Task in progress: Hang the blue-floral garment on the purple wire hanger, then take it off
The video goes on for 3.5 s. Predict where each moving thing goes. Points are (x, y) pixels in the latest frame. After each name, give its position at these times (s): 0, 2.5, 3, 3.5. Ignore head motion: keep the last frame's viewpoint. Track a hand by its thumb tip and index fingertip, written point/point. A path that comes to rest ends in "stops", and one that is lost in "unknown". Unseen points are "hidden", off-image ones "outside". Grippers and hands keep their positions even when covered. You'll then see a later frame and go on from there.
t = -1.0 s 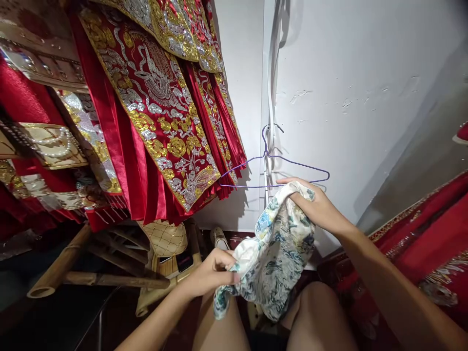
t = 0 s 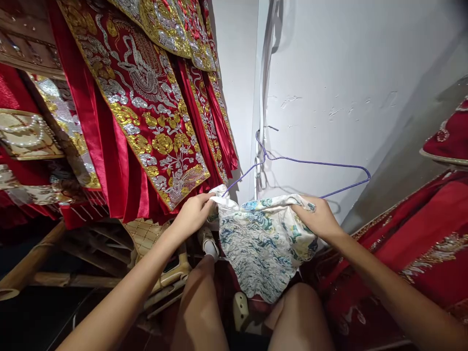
blue-floral garment: (262, 244) (256, 244) (204, 269) (260, 228)
purple wire hanger: (282, 178) (216, 190) (205, 238) (279, 157)
right hand: (293, 205)/(300, 213) (281, 225)/(256, 187) (270, 223)/(266, 226) (338, 177)/(332, 178)

